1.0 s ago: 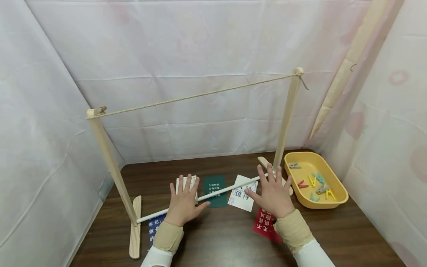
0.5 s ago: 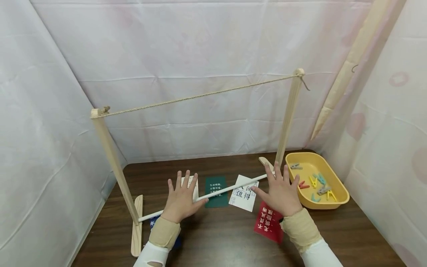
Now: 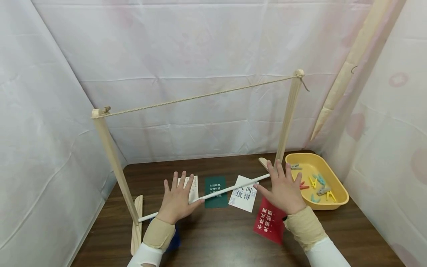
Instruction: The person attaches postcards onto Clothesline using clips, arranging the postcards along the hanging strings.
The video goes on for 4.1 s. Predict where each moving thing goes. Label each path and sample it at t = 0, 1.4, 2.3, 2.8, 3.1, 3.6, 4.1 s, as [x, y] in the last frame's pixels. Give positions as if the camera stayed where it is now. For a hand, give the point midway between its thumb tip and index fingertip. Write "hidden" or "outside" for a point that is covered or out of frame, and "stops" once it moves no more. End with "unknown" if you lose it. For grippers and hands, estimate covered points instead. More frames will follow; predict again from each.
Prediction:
left hand: [196, 189] [184, 191] [169, 190] [160, 193] [153, 193] [143, 196] [133, 199]
right hand: [262, 174] [271, 168] [278, 162] [281, 158] [282, 156] [284, 151] [286, 147]

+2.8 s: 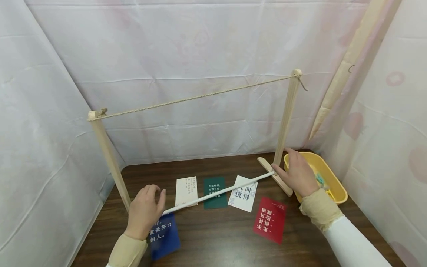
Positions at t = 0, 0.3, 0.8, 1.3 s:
left hand: [159, 194] [152, 195] [141, 198] [131, 201]
right hand: [280, 158] [281, 155] [283, 150] [285, 146]

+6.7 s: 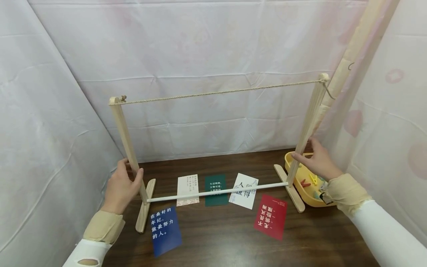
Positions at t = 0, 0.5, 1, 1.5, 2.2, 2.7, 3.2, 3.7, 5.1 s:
left hand: [132, 166] [130, 175] [138, 186] [143, 192] [151, 198] [158, 202] [160, 205] [161, 209] [165, 223]
right hand: [297, 148] [303, 154] [311, 158] [310, 165] [310, 171] [307, 173] [305, 175] [306, 177] [306, 182]

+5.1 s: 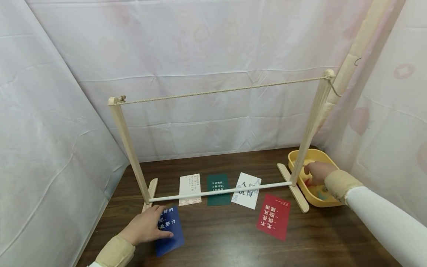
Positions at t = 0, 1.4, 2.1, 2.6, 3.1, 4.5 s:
dark blue postcard: [169, 231] [169, 230] [168, 223] [168, 218] [170, 215] [167, 195]
red clothes clip: [308, 182] [307, 183] [305, 179] [307, 176] [311, 176] [315, 161]
left hand: [167, 223] [165, 229] [162, 214] [162, 209] [163, 209] [157, 189]
right hand: [310, 181] [309, 183] [309, 181] [314, 178] [315, 175] [314, 162]

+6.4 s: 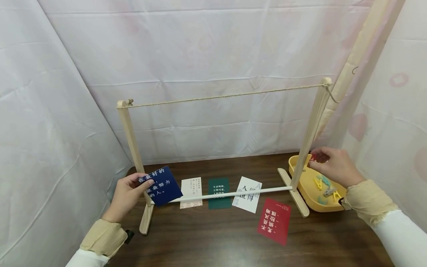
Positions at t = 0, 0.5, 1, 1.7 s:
red clothes clip: [312, 158] [310, 157] [301, 157] [287, 156]
right hand: [312, 160] [308, 160] [299, 160] [286, 157]

